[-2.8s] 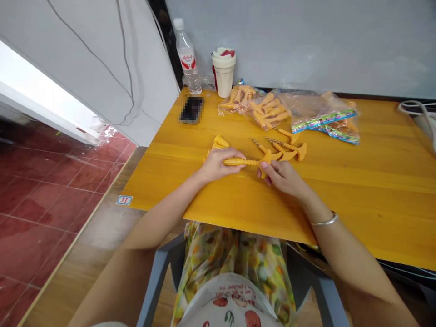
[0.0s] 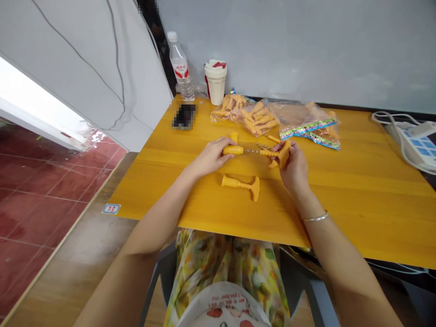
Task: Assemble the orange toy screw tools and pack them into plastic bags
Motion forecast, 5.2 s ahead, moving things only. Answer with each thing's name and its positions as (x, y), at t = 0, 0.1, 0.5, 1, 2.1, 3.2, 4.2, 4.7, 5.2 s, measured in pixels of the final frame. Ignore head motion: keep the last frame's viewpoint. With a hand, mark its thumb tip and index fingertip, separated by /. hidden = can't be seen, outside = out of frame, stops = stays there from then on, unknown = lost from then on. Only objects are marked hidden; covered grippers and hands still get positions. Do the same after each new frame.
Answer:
orange T-handle screw: (279, 154) (277, 156) (262, 162) (257, 162) (252, 169) (248, 176) stops
orange plastic sleeve: (234, 150) (234, 151) (236, 159) (234, 159) (233, 165) (228, 175) stops
orange T-handle screw: (272, 161) (272, 161) (272, 161) (272, 161) (273, 159) (281, 155) (268, 166) (266, 169) (263, 161)
orange plastic sleeve: (234, 138) (234, 138) (234, 138) (234, 138) (234, 138) (237, 144) (242, 164) (240, 165) (239, 160)
left hand: (231, 155)/(235, 148) (233, 155)/(237, 148) (244, 165)/(246, 158) (241, 161)/(241, 155) (239, 169)/(238, 165) (234, 141)/(238, 143) (247, 168)/(248, 162) (250, 170)/(252, 166) (244, 162)/(246, 157)
right hand: (288, 145)/(280, 145) (284, 146)/(277, 147) (267, 152)/(264, 147) (262, 153)/(262, 178) (275, 153)/(274, 152) (272, 153)/(271, 158) (275, 146)/(266, 152) (273, 151)/(261, 153) (263, 154)/(258, 168)

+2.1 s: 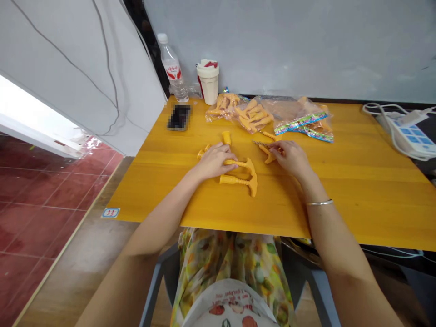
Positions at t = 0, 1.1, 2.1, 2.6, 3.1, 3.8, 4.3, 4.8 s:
orange T-handle screw: (248, 165) (245, 172) (245, 172) (245, 172) (245, 172) (245, 172) (245, 174) (245, 176)
orange plastic sleeve: (229, 162) (225, 172) (225, 172) (225, 172) (225, 172) (225, 172) (223, 172) (222, 176)
orange T-handle screw: (268, 154) (276, 149) (263, 160) (261, 164) (258, 156) (255, 155) (238, 143) (246, 165)
orange plastic sleeve: (227, 138) (232, 141) (239, 160) (237, 161) (235, 157) (235, 156) (221, 148) (228, 163)
left hand: (236, 166)/(235, 162) (230, 139)/(234, 141) (243, 164)/(245, 158) (247, 166)/(249, 162) (241, 159)/(242, 154) (241, 158)/(239, 152) (229, 147)/(225, 144) (237, 167)/(235, 164)
right hand: (270, 148)/(270, 147) (267, 148)/(267, 154) (269, 141)/(261, 147) (268, 146)/(257, 149) (258, 150)/(254, 164) (254, 152)/(256, 169) (239, 175)/(237, 174) (279, 144)/(277, 144)

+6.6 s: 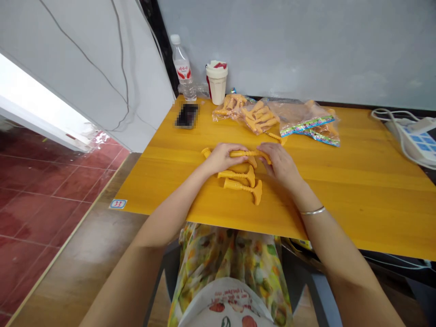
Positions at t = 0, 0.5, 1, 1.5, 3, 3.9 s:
orange T-handle screw: (263, 155) (261, 152) (265, 156) (263, 156) (265, 160) (245, 146)
orange plastic sleeve: (238, 153) (235, 150) (240, 156) (238, 156) (243, 158) (232, 147)
left hand: (246, 157)/(248, 154) (245, 154)/(245, 148) (248, 159)/(247, 153) (249, 162)/(249, 157) (252, 163)/(248, 157) (235, 151)/(233, 147)
right hand: (258, 161)/(256, 151) (262, 155)/(259, 145) (263, 150)/(263, 164) (261, 153)/(259, 165) (264, 146)/(259, 167) (281, 146)/(279, 140)

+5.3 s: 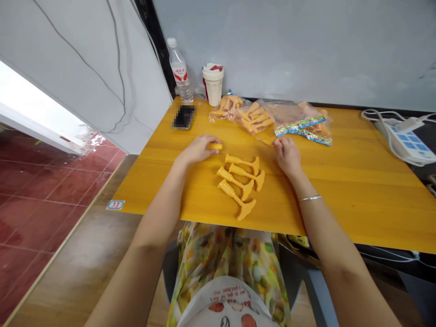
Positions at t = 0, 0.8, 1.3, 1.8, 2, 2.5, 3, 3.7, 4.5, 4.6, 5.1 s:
orange T-handle screw: (275, 144) (272, 150) (258, 158) (258, 148) (257, 155) (260, 149) stops
orange plastic sleeve: (215, 146) (230, 148) (236, 154) (233, 152) (235, 154) (234, 152) (234, 153) (234, 152) (234, 153) (233, 152) (237, 153)
left hand: (218, 152)/(220, 146) (234, 153)/(235, 145) (243, 159)/(244, 155) (241, 154)/(242, 151) (241, 156)/(242, 152) (242, 154)/(241, 150) (241, 156)/(241, 151) stops
right hand: (276, 141)/(271, 144) (282, 139)/(269, 147) (263, 145)/(257, 146) (256, 153)/(249, 161) (255, 152)/(250, 174) (257, 152)/(257, 160) (255, 154)/(249, 156) (257, 149)/(255, 168) (257, 151)/(253, 166) (256, 153)/(252, 164) (257, 150)/(255, 167)

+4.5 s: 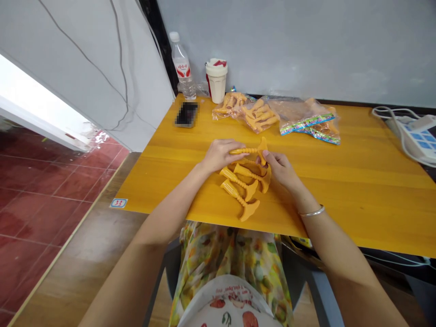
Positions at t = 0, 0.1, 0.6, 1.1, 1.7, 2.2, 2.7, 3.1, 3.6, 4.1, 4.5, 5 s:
orange T-handle screw: (261, 167) (261, 167) (261, 167) (261, 167) (261, 167) (261, 167) (261, 167) (261, 167) (261, 167) (261, 167) (261, 167) (256, 158)
orange plastic sleeve: (243, 161) (243, 161) (243, 161) (243, 161) (243, 161) (243, 161) (243, 161) (243, 161) (243, 161) (243, 161) (243, 161) (235, 156)
orange plastic sleeve: (238, 152) (237, 151) (242, 152) (240, 151) (243, 148) (243, 147) (243, 148) (242, 148) (243, 147) (246, 145) stops
left hand: (248, 155)/(245, 149) (248, 154)/(245, 149) (249, 156)/(245, 149) (249, 156)/(245, 149) (238, 147)/(243, 141) (236, 146)/(237, 141) (244, 150)/(241, 145) (235, 145)/(232, 138) (239, 150)/(240, 143) (242, 145)/(240, 140) (239, 146)/(240, 140) (230, 141)/(224, 147)
right hand: (262, 151)/(258, 166) (261, 152)/(256, 164) (262, 149)/(260, 167) (257, 157)/(255, 146) (265, 155)/(263, 143) (253, 159)/(251, 146) (250, 161)/(249, 148) (269, 149)/(267, 137) (268, 156)/(262, 147) (267, 150)/(265, 153) (266, 146)/(265, 157) (254, 160)/(248, 155)

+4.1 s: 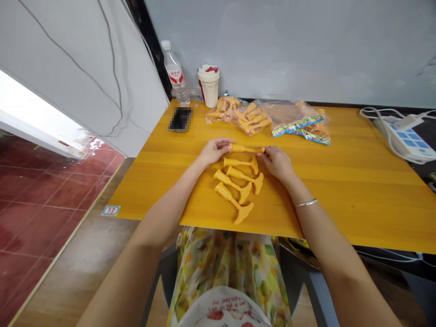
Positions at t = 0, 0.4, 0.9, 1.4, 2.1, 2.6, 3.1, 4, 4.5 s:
orange T-handle screw: (243, 192) (243, 192) (243, 192) (243, 192) (243, 192) (243, 192) (243, 192) (248, 182) (251, 173)
orange plastic sleeve: (222, 177) (222, 177) (222, 177) (222, 177) (222, 177) (222, 177) (222, 177) (228, 176) (231, 168)
orange T-handle screw: (256, 183) (256, 183) (256, 183) (256, 183) (256, 183) (256, 183) (254, 171) (252, 165) (255, 157)
orange plastic sleeve: (234, 173) (234, 173) (234, 173) (234, 173) (234, 173) (234, 173) (230, 166) (235, 161) (236, 156)
orange T-handle screw: (253, 164) (253, 164) (246, 160) (257, 158) (254, 154) (252, 155) (258, 149) stops
orange plastic sleeve: (232, 163) (232, 163) (224, 159) (234, 157) (235, 155) (235, 156) (240, 150) stops
orange T-handle screw: (260, 151) (256, 153) (251, 145) stops
left hand: (235, 148)/(233, 143) (233, 149)/(233, 143) (223, 145)/(217, 150) (228, 146)/(220, 153) (233, 158)/(224, 154) (233, 151)/(227, 153) (231, 168)/(222, 168) (234, 160)/(224, 160) (236, 157)/(229, 156)
right hand: (259, 152)/(258, 155) (258, 148)/(258, 158) (247, 163)/(241, 158) (252, 161)/(250, 161) (258, 154)/(253, 148) (247, 162)/(242, 152) (249, 171)/(251, 167) (242, 182)/(245, 179) (245, 172)/(247, 168)

